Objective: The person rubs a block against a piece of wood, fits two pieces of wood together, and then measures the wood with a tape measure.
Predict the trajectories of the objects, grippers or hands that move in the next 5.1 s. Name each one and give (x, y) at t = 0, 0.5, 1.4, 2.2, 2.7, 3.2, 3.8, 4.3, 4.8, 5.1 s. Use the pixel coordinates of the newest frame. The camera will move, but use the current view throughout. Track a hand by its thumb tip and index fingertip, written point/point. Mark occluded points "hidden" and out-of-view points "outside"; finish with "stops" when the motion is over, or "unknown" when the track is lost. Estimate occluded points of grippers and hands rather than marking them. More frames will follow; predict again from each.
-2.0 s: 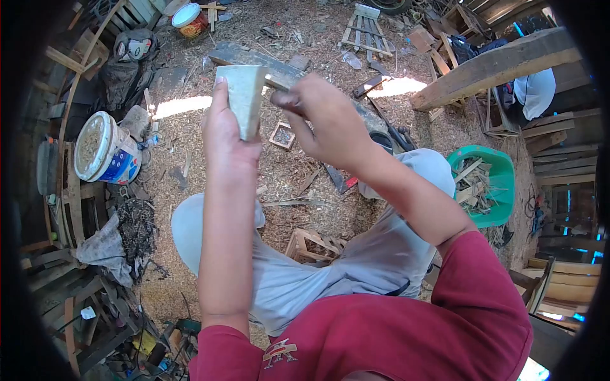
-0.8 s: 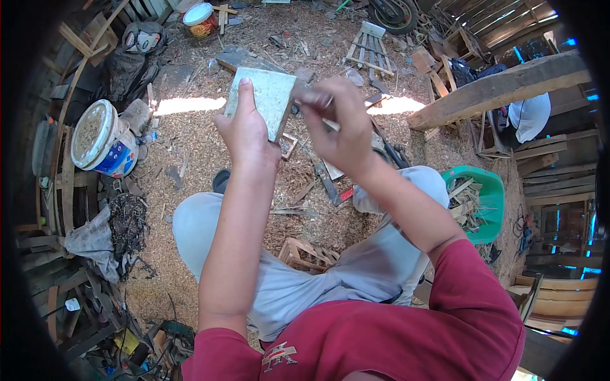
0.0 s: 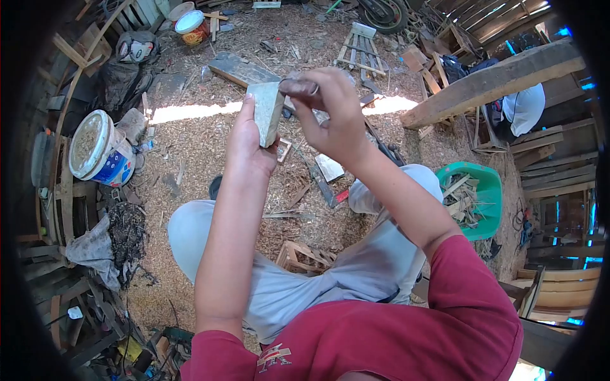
pale painted wood piece: (267, 110) (272, 114) (272, 115) (291, 131) (311, 117) (313, 104) (309, 102) stops
dark red sanding block: (300, 90) (298, 100) (297, 98) (322, 111) (335, 87) (349, 76) (343, 76) (339, 79) (341, 74) (342, 71)
left hand: (246, 97)/(267, 101) (256, 97)/(278, 100) (266, 97)/(280, 102) (290, 117)/(300, 122) (288, 90)/(313, 100) (319, 111)/(313, 107) (315, 113)/(307, 105) (310, 116)/(304, 108) (311, 112)/(302, 92) (313, 111)/(306, 107)
right hand: (296, 117)/(296, 93) (299, 119)/(298, 97) (300, 122)/(297, 95) (319, 123)/(305, 96) (332, 77)/(325, 72) (344, 68)/(344, 70) (331, 76)/(347, 76) (324, 82)/(339, 82) (326, 78)/(337, 79) (329, 77)/(340, 79)

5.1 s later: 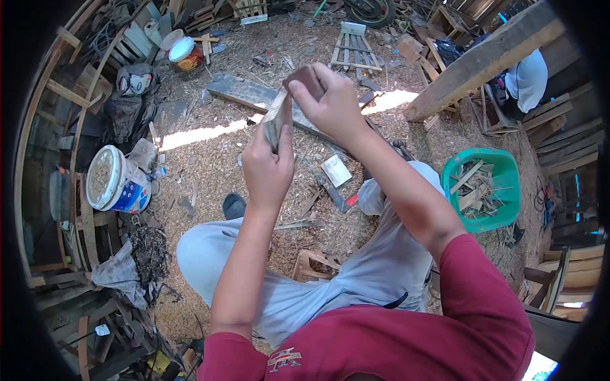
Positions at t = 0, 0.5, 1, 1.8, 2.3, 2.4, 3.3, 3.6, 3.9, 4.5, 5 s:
pale painted wood piece: (277, 119) (279, 122) (276, 123) (278, 140) (252, 133) (227, 127) (251, 135) (277, 146) (208, 128) (236, 127) (232, 126)
dark red sanding block: (304, 85) (304, 93) (304, 95) (302, 103) (275, 133) (273, 130) (282, 121) (309, 100) (279, 139) (280, 112) (263, 118)
left hand: (285, 130)/(279, 126) (287, 136)/(280, 122) (284, 134)/(279, 126) (252, 125)/(263, 116) (229, 123)/(240, 115) (204, 122)/(216, 113) (233, 112)/(234, 114) (255, 119)/(250, 118) (178, 126)/(190, 124) (216, 117)/(229, 103) (216, 119)/(224, 101)
right hand: (291, 94)/(305, 93) (292, 98)/(305, 97) (293, 100)/(309, 98) (292, 99)/(301, 92) (270, 141)/(275, 132) (272, 134)/(277, 123) (280, 133)/(279, 112) (297, 113)/(291, 101) (271, 157)/(267, 145) (271, 123)/(276, 106) (261, 131)/(258, 114)

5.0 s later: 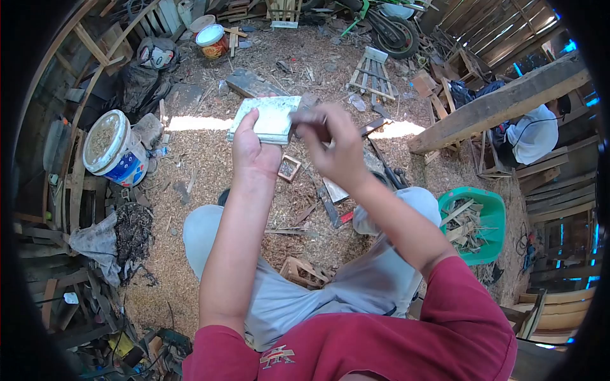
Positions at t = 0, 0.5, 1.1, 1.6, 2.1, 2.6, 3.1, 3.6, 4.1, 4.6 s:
pale painted wood piece: (267, 119) (270, 123) (283, 129) (300, 129) (323, 138) (328, 130) (323, 123) (317, 122) (299, 128) (289, 175)
dark red sanding block: (309, 118) (305, 133) (326, 133) (335, 135) (359, 128) (362, 118) (349, 120) (340, 124) (336, 153) (306, 202)
left hand: (254, 108)/(264, 93) (254, 108)/(264, 94) (259, 116)/(281, 108) (277, 102)/(290, 101) (320, 140)/(324, 121) (325, 140)/(317, 128) (312, 135)/(317, 113) (305, 133)/(316, 112) (295, 134)/(293, 114) (288, 165)/(283, 151)
right hand: (302, 130)/(306, 113) (301, 134)/(305, 124) (322, 143)/(318, 125) (333, 149)/(328, 126) (354, 135)/(351, 115) (354, 110)/(355, 106) (337, 116)/(347, 116) (328, 121)/(333, 116) (330, 152)/(336, 153) (332, 192)/(344, 188)

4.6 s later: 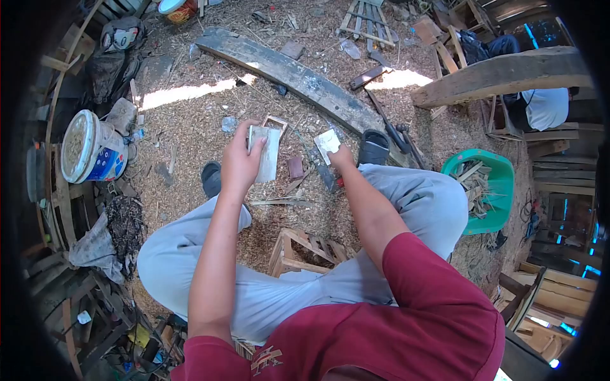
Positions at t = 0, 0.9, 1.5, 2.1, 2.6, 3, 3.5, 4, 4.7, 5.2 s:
pale painted wood piece: (265, 152) (259, 118) (235, 169) (230, 170) (243, 170) (244, 169) (230, 172) (250, 219) (242, 175) (261, 181)
pale painted wood piece: (328, 145) (309, 106) hidden outside outside (339, 242) hidden (407, 310) outside outside
left hand: (263, 140)/(255, 123) (232, 104)/(258, 81) (291, 178)/(202, 116) (286, 185)/(198, 105) (291, 191)/(240, 103) (288, 190)/(241, 106) (266, 168)/(222, 109) (288, 255)/(282, 133) (269, 170)/(249, 133) (299, 189)/(260, 125)
right hand: (326, 154)/(339, 148) (312, 106)/(315, 98) (353, 140)/(338, 116) (351, 143)/(326, 118) (346, 123)/(358, 102) (357, 100)/(334, 92) (379, 158)/(302, 157) (405, 80)/(378, 55) (351, 172)/(315, 114) (354, 206)/(326, 148)

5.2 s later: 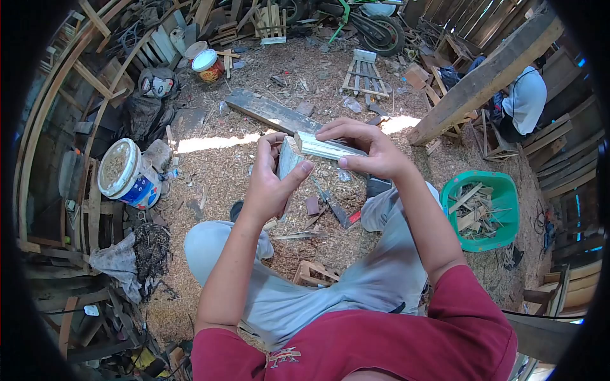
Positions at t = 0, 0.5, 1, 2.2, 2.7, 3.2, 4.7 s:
left hand: (309, 162)/(288, 136) (314, 164)/(293, 140) (318, 172)/(293, 140) (314, 170)/(291, 148) (317, 175)/(294, 144) stops
right hand: (340, 168)/(322, 140) (340, 171)/(322, 143) (345, 174)/(323, 145) (340, 176)/(316, 150) (342, 175)/(319, 151) (345, 178)/(322, 154) (348, 179)/(324, 155)

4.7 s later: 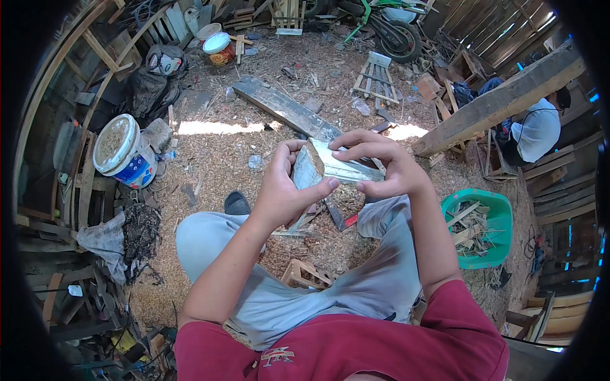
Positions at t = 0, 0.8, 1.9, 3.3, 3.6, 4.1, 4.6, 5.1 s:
pale painted wood piece: (306, 171) (312, 173) (313, 174) (312, 173) (312, 175) (310, 205) (306, 196) (297, 186)
pale painted wood piece: (345, 164) (352, 164) (354, 166) (353, 166) (353, 166) (348, 170) (343, 165) (358, 129)
left hand: (334, 180)/(307, 145) (340, 189)/(315, 146) (342, 192)/(317, 145) (340, 183)/(317, 147) (338, 176)/(319, 140) (326, 164)/(330, 157) (305, 149)/(325, 160) (286, 139)/(314, 155)
right hand: (362, 189)/(341, 160) (370, 190)/(349, 161) (373, 194)/(350, 162) (370, 192)/(348, 163) (369, 189)/(346, 162) (360, 183)/(339, 163) (357, 186)/(338, 160) (364, 141)/(366, 123)

